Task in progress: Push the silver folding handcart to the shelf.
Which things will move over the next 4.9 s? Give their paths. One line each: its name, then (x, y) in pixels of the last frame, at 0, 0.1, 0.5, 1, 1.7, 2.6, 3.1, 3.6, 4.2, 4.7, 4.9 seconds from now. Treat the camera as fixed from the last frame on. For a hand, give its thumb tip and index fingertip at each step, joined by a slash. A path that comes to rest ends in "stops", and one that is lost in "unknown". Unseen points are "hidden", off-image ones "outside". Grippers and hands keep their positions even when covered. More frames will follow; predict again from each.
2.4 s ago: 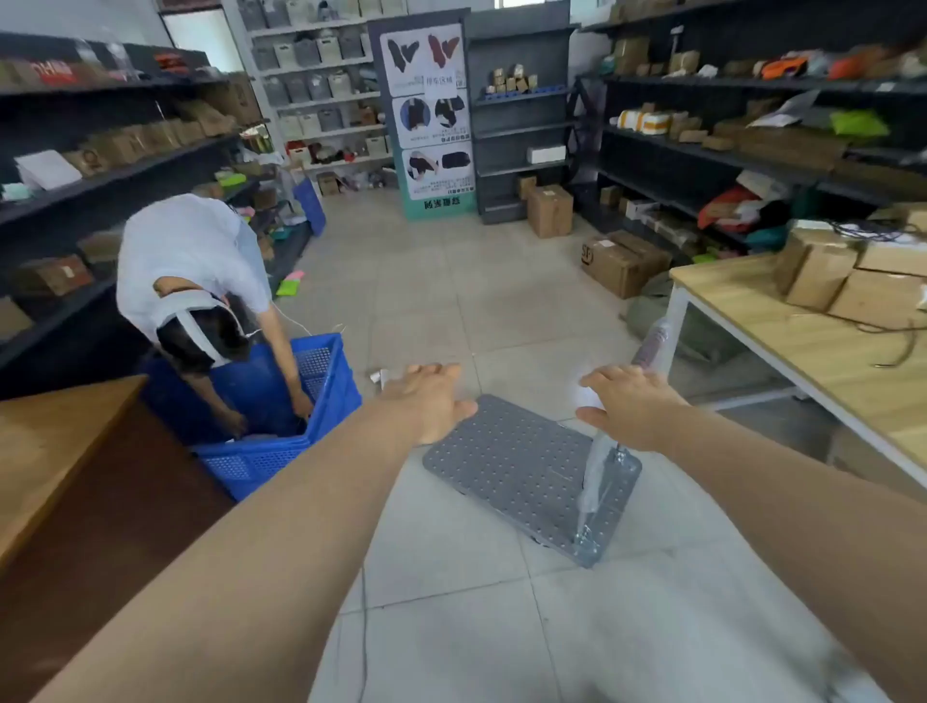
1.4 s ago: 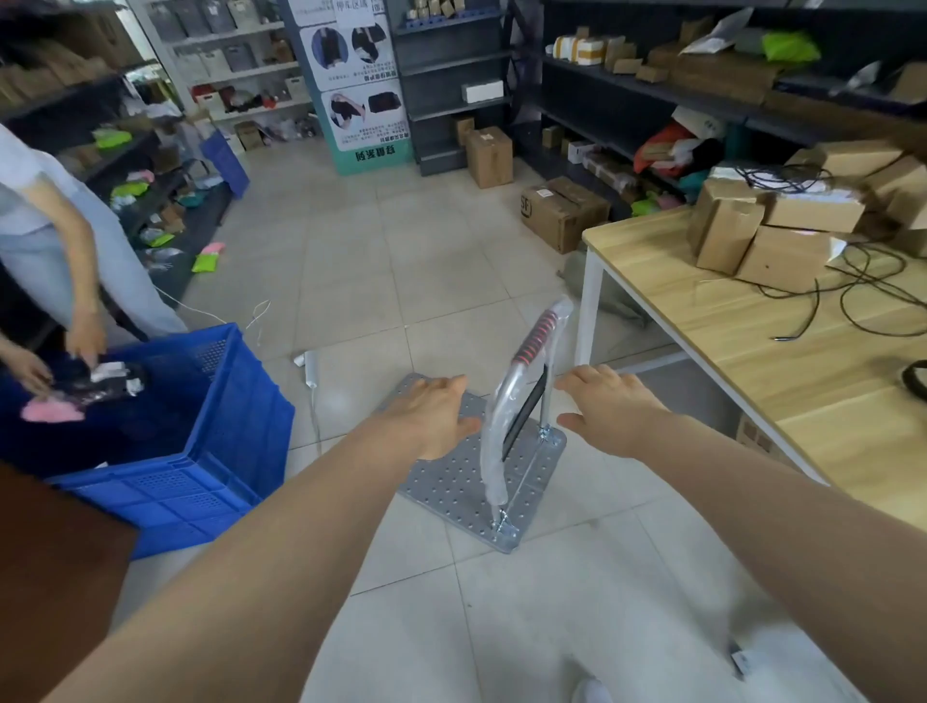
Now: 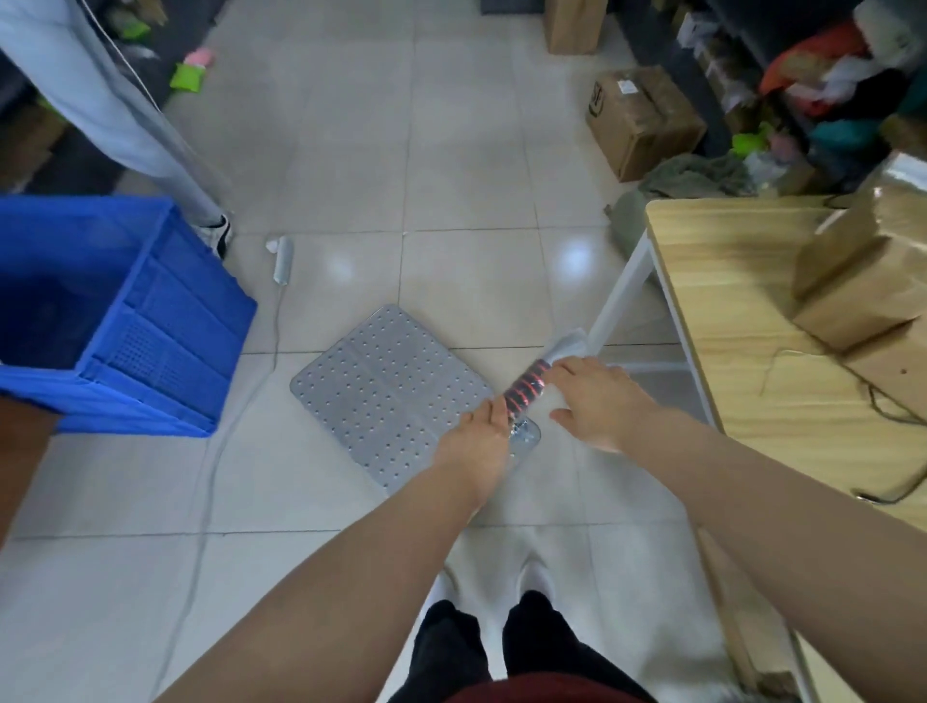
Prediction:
silver folding handcart: (432, 403) (429, 406) (418, 422) (412, 439) (412, 442) (402, 362) (393, 308) (401, 266) (406, 222) (423, 181) (422, 166)
left hand: (489, 441)/(494, 390) (487, 456)/(498, 399) (444, 506)/(454, 435) (394, 538)/(387, 469) (299, 500)/(331, 429) (292, 330)/(318, 285) (284, 230)/(309, 194) (315, 174)/(336, 142) (345, 103)/(360, 77) (357, 47)/(375, 29) (358, 28)/(375, 18)
right hand: (552, 408)/(542, 368) (549, 404)/(539, 373) (511, 433)/(511, 414) (459, 474)/(461, 457) (392, 453)/(408, 436) (374, 294)/(393, 289) (352, 203)/(370, 205) (376, 145)/(389, 147) (399, 79)/(411, 82) (408, 31)/(418, 37) (408, 17)/(418, 22)

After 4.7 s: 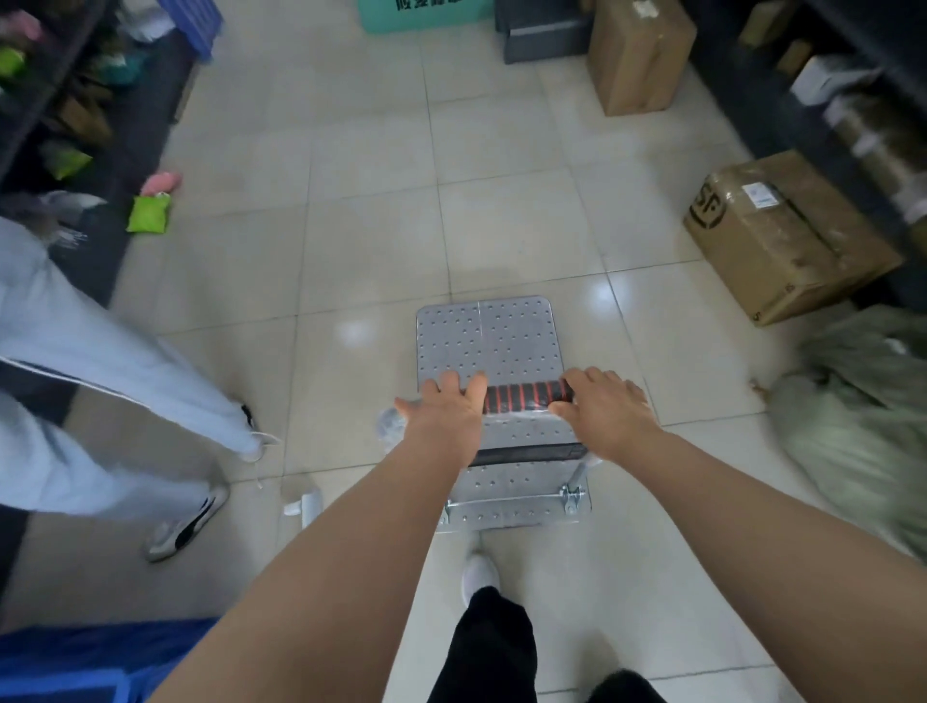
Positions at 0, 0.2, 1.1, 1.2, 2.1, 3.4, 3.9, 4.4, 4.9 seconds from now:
silver folding handcart: (500, 406) (484, 348) (493, 137) (485, 120) outside outside outside outside outside
left hand: (447, 436)/(473, 375) (436, 370)/(462, 332) (483, 151)/(471, 155) (478, 127)/(465, 132) (440, 4)/(430, 10) outside outside outside outside
right hand: (552, 399)/(565, 390) (535, 342)/(549, 334) (527, 143)/(536, 143) (519, 117)/(529, 121) outside outside outside outside outside

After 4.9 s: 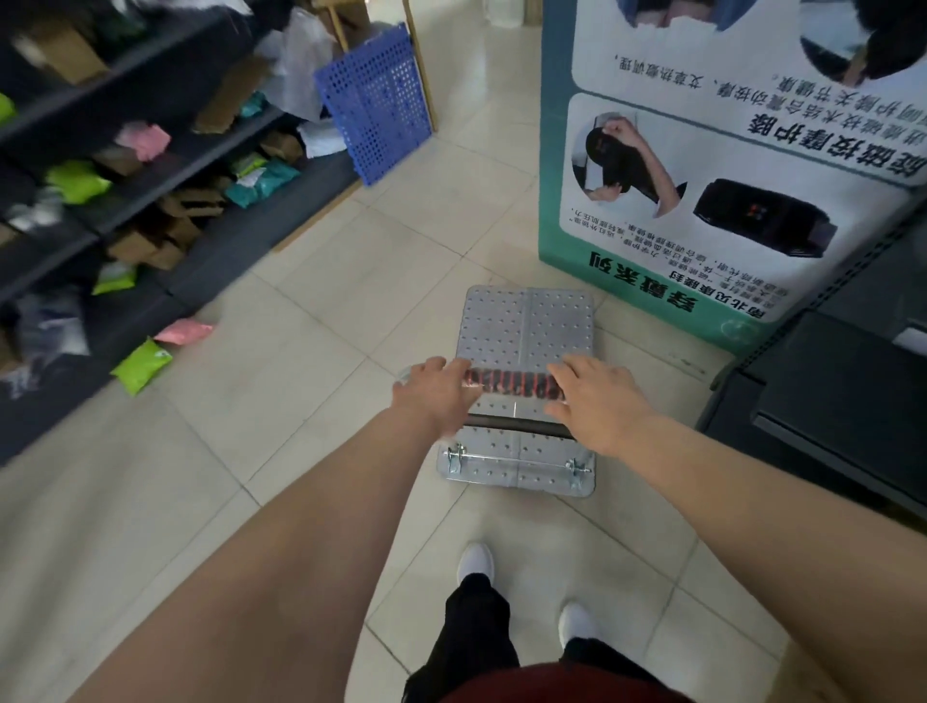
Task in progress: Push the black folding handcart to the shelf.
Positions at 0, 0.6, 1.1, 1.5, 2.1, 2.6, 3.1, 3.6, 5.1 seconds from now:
silver folding handcart: (519, 388) (534, 470) hidden hidden hidden hidden hidden hidden hidden
left hand: (474, 385)/(466, 362) (336, 667)/(314, 626) outside unknown
right hand: (544, 401)/(552, 368) (404, 622)/(395, 576) outside unknown

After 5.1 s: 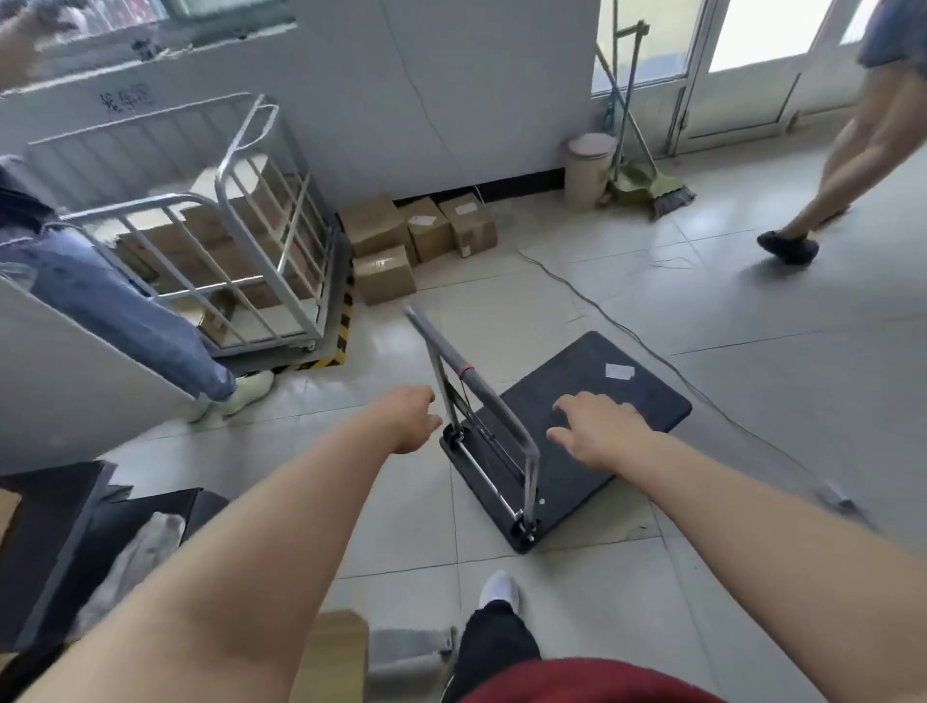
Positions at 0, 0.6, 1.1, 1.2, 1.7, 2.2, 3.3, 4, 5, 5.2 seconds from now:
black folding handcart: (536, 432) (548, 427) (581, 444) (592, 448) (630, 482) (663, 496) (729, 555) (747, 674) outside outside
left hand: (438, 412)/(429, 392) (425, 339)/(442, 319) (504, 388)/(505, 386) (530, 407)/(530, 402) (603, 466)/(601, 458) (652, 482)/(650, 472) (692, 430)/(705, 423) (768, 467)/(796, 493) outside outside
right hand: (549, 425)/(558, 405) (488, 409)/(497, 401) (587, 428)/(610, 446) (625, 443)/(649, 457) (735, 516)/(759, 533) (797, 548)/(790, 539) (755, 539)/(769, 537) (730, 592)/(734, 603) outside outside

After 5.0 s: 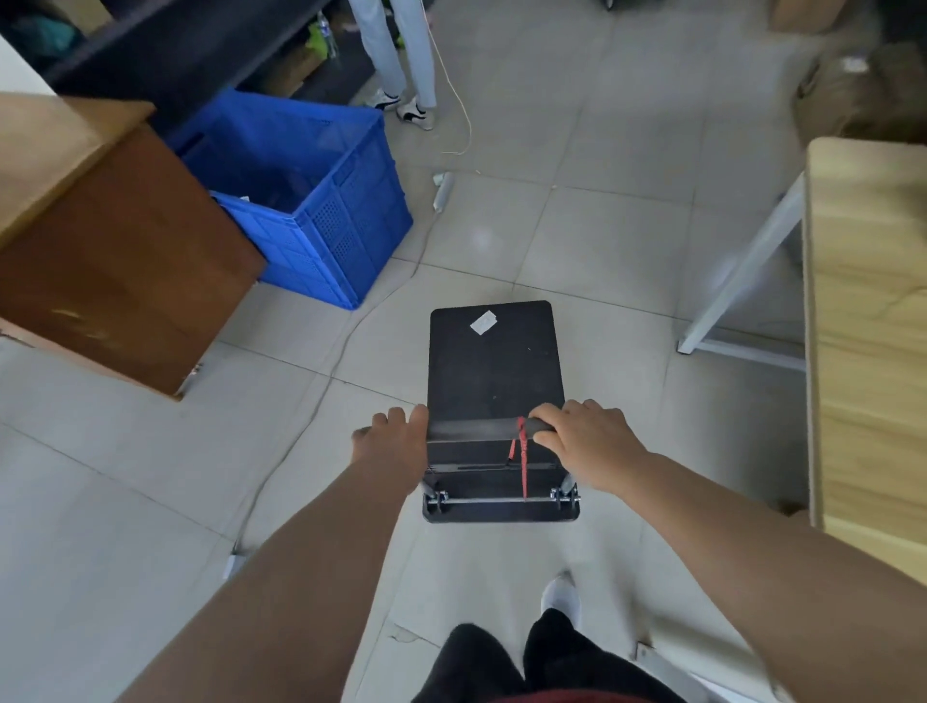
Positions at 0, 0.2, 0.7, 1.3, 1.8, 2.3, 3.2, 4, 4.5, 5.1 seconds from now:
black folding handcart: (497, 415) (508, 393) (515, 319) (542, 251) (568, 197) (592, 136) (639, 64) (630, 6) outside outside
left hand: (398, 453)/(414, 415) (416, 403)/(433, 370) (434, 288)/(460, 258) (499, 171)/(497, 161) (557, 92)/(542, 98) (575, 27)/(563, 29) outside outside outside outside
right hand: (538, 427)/(536, 414) (550, 382)/(547, 371) (557, 268)/(556, 262) (578, 167)/(580, 167) (618, 92)/(618, 94) (629, 20)/(631, 27) outside outside outside outside

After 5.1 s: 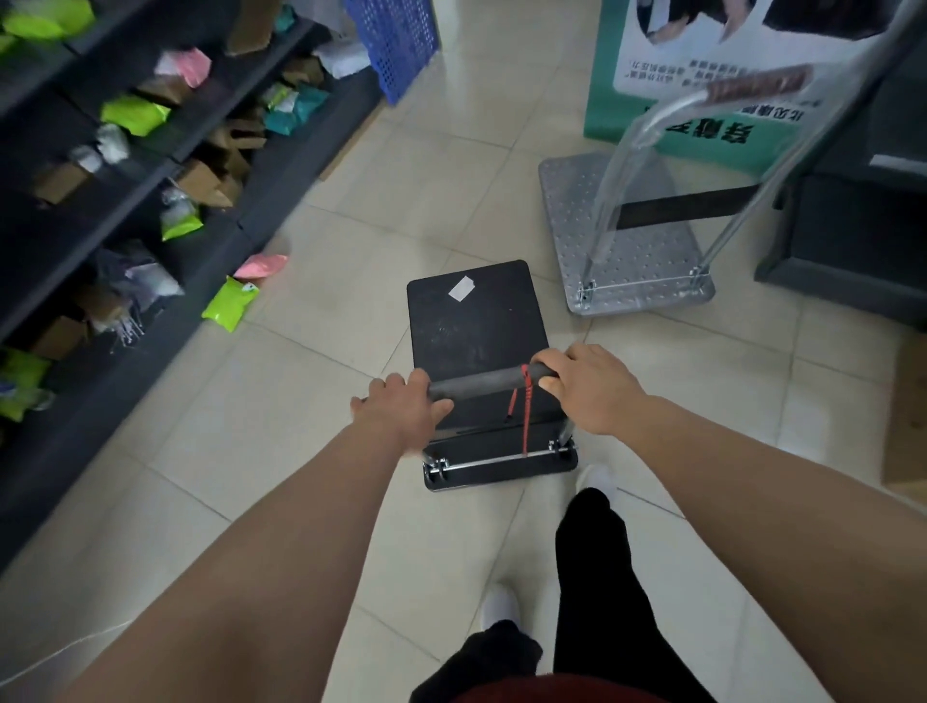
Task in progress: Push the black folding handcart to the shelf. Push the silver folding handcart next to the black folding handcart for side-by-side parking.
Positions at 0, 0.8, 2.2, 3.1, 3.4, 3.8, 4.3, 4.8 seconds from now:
silver folding handcart: (645, 217) (645, 217) (645, 217) (631, 234) (635, 244) (660, 273) (679, 296) (685, 297)
black folding handcart: (485, 377) (465, 315) (454, 283) stops
left hand: (443, 398)/(418, 393) (458, 249)/(433, 257) (662, 119)/(649, 114) (721, 121)/(719, 110) (724, 144)/(731, 132) (714, 177)/(744, 167) (724, 198)/(721, 188) (751, 165)/(754, 153)
right hand: (543, 373)/(538, 358) (526, 210)/(518, 203) (746, 114)/(756, 100) (809, 98)/(808, 94) (821, 121)/(819, 118) (834, 182)/(835, 181) (864, 215)/(859, 221) (891, 167)/(886, 173)

